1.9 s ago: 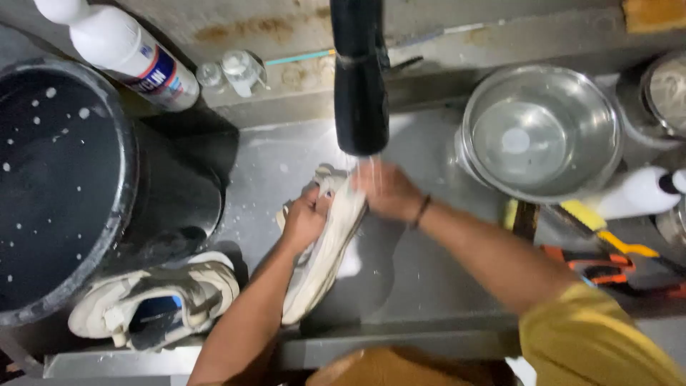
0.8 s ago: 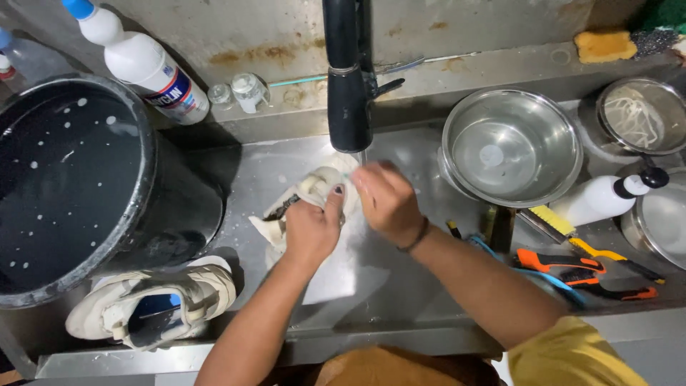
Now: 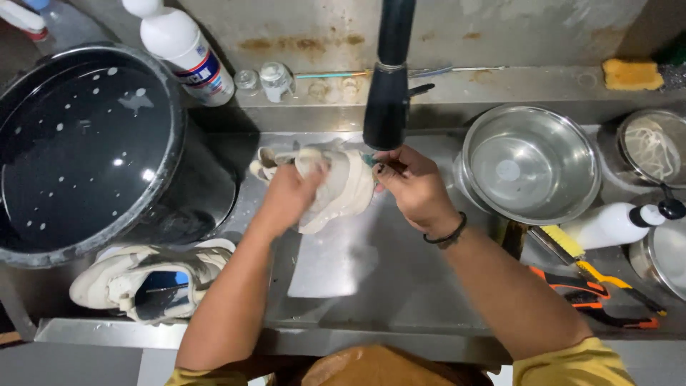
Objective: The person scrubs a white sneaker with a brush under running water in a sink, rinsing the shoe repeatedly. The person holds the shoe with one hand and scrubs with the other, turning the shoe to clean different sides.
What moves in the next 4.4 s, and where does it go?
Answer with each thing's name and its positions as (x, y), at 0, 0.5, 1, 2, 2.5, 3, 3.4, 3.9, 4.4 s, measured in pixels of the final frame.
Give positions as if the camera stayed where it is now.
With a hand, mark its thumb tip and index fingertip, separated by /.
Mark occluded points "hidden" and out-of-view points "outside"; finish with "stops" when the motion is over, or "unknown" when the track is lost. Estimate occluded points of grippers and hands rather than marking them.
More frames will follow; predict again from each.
white sneaker: (327, 184) (323, 180) (339, 172) (346, 182) (349, 174) (340, 168) (331, 163) (346, 155) (350, 153)
small teal scrubber: (370, 160) (352, 192) (379, 179) (363, 202) (357, 208) (374, 173) (342, 191) (361, 186) (366, 166)
left hand: (318, 174)/(314, 197) (329, 159)/(327, 177) (347, 144)/(346, 159) (331, 183)/(321, 201) (341, 174)/(328, 193) (314, 171)/(311, 186) (309, 159)/(306, 173) (329, 141)/(323, 160) (332, 137)/(327, 153)
right hand: (382, 163)/(377, 160) (357, 192)/(352, 192) (396, 176)/(378, 169) (377, 196)/(363, 196) (372, 209)/(354, 203) (385, 166)/(379, 168) (351, 197)/(343, 195) (376, 182)/(364, 190) (366, 161)/(363, 168)

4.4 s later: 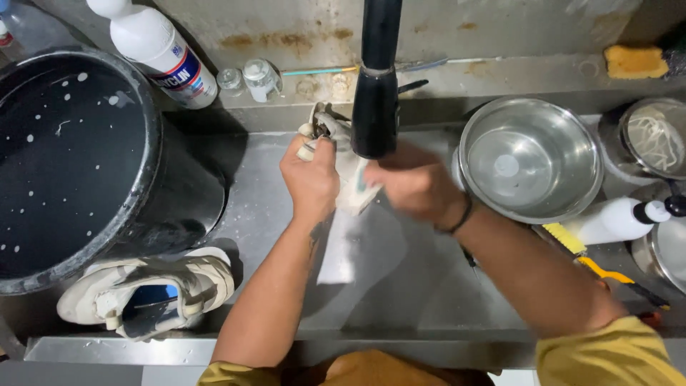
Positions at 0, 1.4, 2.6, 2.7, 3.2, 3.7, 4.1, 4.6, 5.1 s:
white sneaker: (345, 161) (351, 162) (350, 156) (347, 159) (332, 164) (332, 173) (325, 190) (333, 207) (342, 193)
small teal scrubber: (362, 178) (372, 176) (373, 171) (367, 178) (351, 182) (357, 192) (362, 194) (340, 234) (358, 216)
left hand: (326, 144)/(321, 162) (328, 137)/(322, 158) (329, 134)/(323, 152) (323, 136)/(321, 155) (303, 156)/(295, 179) (305, 175)/(301, 196) (285, 200)/(282, 219) (292, 251)/(295, 229) (328, 221)/(329, 204)
right hand: (362, 173)/(359, 179) (374, 166)/(367, 163) (394, 159)/(377, 163) (394, 158)/(382, 165) (373, 186)/(356, 189) (382, 187)/(370, 192) (371, 185)/(366, 187) (344, 230)/(341, 227) (371, 213)/(364, 212)

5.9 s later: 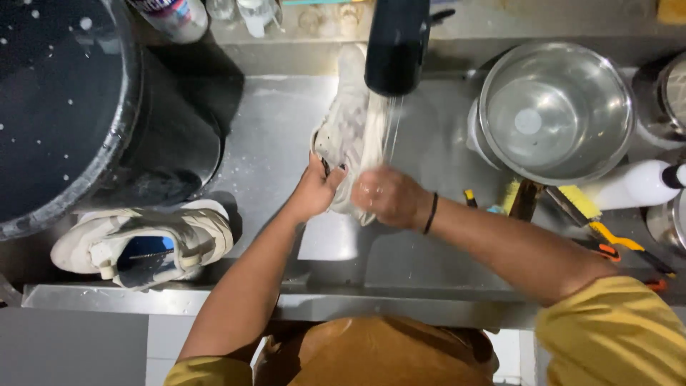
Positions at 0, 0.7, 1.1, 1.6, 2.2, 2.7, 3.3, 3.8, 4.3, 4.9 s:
white sneaker: (352, 134) (345, 141) (345, 141) (344, 145) (344, 146) (344, 154) (340, 160) stops
small teal scrubber: (365, 167) (369, 165) (350, 202) (349, 191) (363, 177) (349, 176) hidden hidden hidden hidden
left hand: (340, 164)/(330, 136) (346, 169)/(319, 141) (342, 163)/(325, 145) (335, 165)/(322, 147) (334, 165)/(304, 151) (330, 168)/(321, 144) (331, 175)/(320, 157) (333, 170)/(324, 147) stops
right hand: (368, 201)/(357, 202) (370, 160)/(372, 160) (359, 195)/(347, 199) (357, 185)/(347, 191) (377, 171)/(361, 173) (358, 170)/(351, 175) (360, 141)/(366, 148) (371, 137)/(367, 142) (359, 161)/(350, 162) (372, 148)/(363, 150)

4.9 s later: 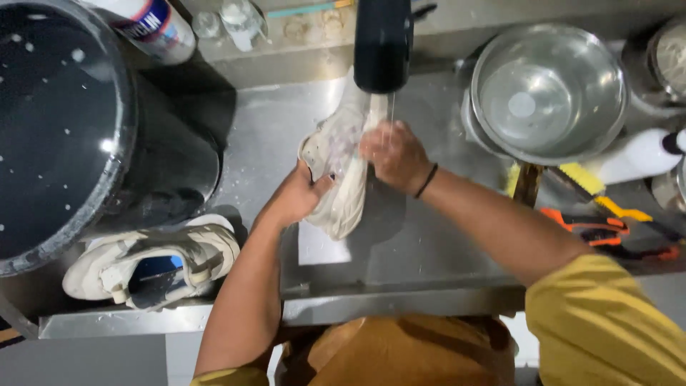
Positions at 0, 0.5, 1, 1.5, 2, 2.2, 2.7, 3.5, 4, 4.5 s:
white sneaker: (339, 161) (339, 164) (336, 163) (338, 163) (338, 162) (337, 163) (334, 165) (333, 162) (325, 186) (327, 189)
small teal scrubber: hidden (353, 159) (348, 181) hidden hidden hidden hidden hidden (359, 140) hidden
left hand: (328, 174)/(321, 148) (327, 176)/(318, 151) (332, 172)/(322, 143) (329, 174)/(316, 146) (328, 174)/(316, 148) (324, 181)/(317, 152) (317, 185)/(308, 157) (314, 184)/(302, 165) (298, 211)/(290, 189) (304, 210)/(289, 204)
right hand: (369, 147)/(360, 150) (360, 153)/(353, 159) (353, 180)/(351, 181) (366, 139)/(362, 141) (353, 145)/(352, 149) (380, 109)/(372, 115) (354, 172)/(347, 171) (344, 217)/(338, 221) (369, 135)/(360, 138) (374, 129)/(365, 135)

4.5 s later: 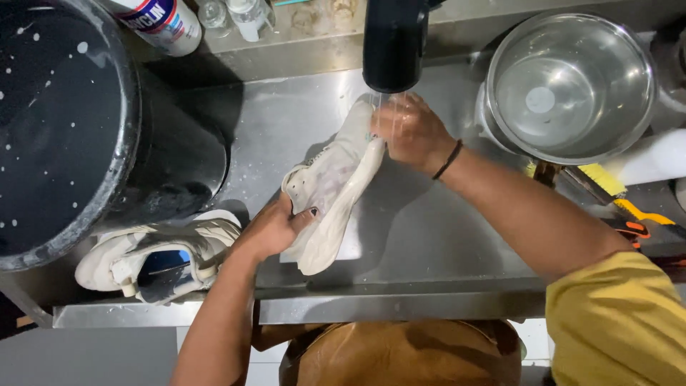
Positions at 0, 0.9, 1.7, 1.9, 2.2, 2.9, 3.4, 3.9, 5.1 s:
white sneaker: (333, 186) (321, 187) (323, 184) (321, 180) (324, 179) (319, 176) (334, 183) (321, 189) (313, 183)
small teal scrubber: hidden hidden hidden hidden hidden (398, 109) (415, 118) hidden (352, 146)
left hand: (310, 207)/(295, 200) (304, 206)/(293, 183) (304, 206)/(293, 184) (312, 203)/(298, 180) (309, 197)/(304, 181) (308, 189)/(265, 142) (359, 204)/(356, 147) (344, 206)/(332, 157) (335, 214)/(338, 158)
right hand: (383, 124)/(373, 131) (367, 114)/(372, 132) (355, 149)/(354, 146) (352, 183)/(345, 176) (359, 174)/(355, 168) (401, 102)/(400, 109) (425, 117)/(420, 114) (370, 167)/(358, 169) (362, 146)/(350, 142)

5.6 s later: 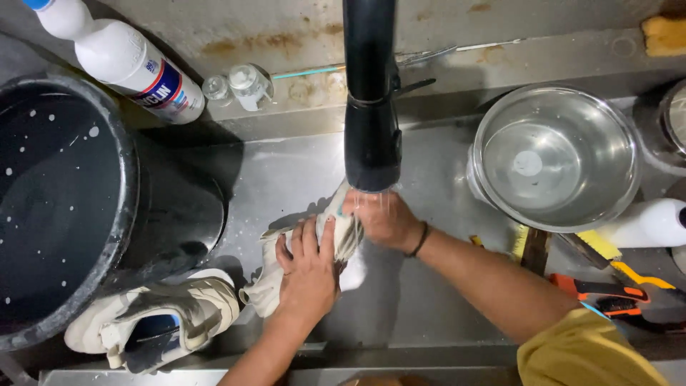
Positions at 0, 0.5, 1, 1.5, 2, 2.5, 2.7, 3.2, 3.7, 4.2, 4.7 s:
white sneaker: (309, 244) (312, 243) (318, 245) (339, 257) (350, 214) (340, 219) (328, 203) (330, 209) (310, 209) (320, 218) (315, 211)
small teal scrubber: (343, 211) (362, 193) (380, 176) (398, 176) (427, 170) (398, 204) (391, 210) (354, 209) (353, 184) (361, 214) (353, 232)
left hand: (331, 273)/(328, 221) (339, 261)/(331, 220) (344, 266)/(338, 223) (351, 251)/(334, 185) (343, 213)/(301, 166) (319, 219)/(295, 173) (339, 235)/(309, 199) (350, 245)/(315, 219) (316, 245)/(279, 231) (327, 279)/(297, 250) (314, 270)/(289, 245)
right hand: (355, 213)/(347, 218) (368, 173)/(376, 185) (380, 177)/(377, 165) (404, 175)/(409, 165) (440, 172)/(434, 163) (412, 202)/(404, 197) (407, 207)/(403, 201) (357, 203)/(356, 215) (373, 175)/(368, 189) (366, 204)/(360, 212) (366, 220)/(352, 221)

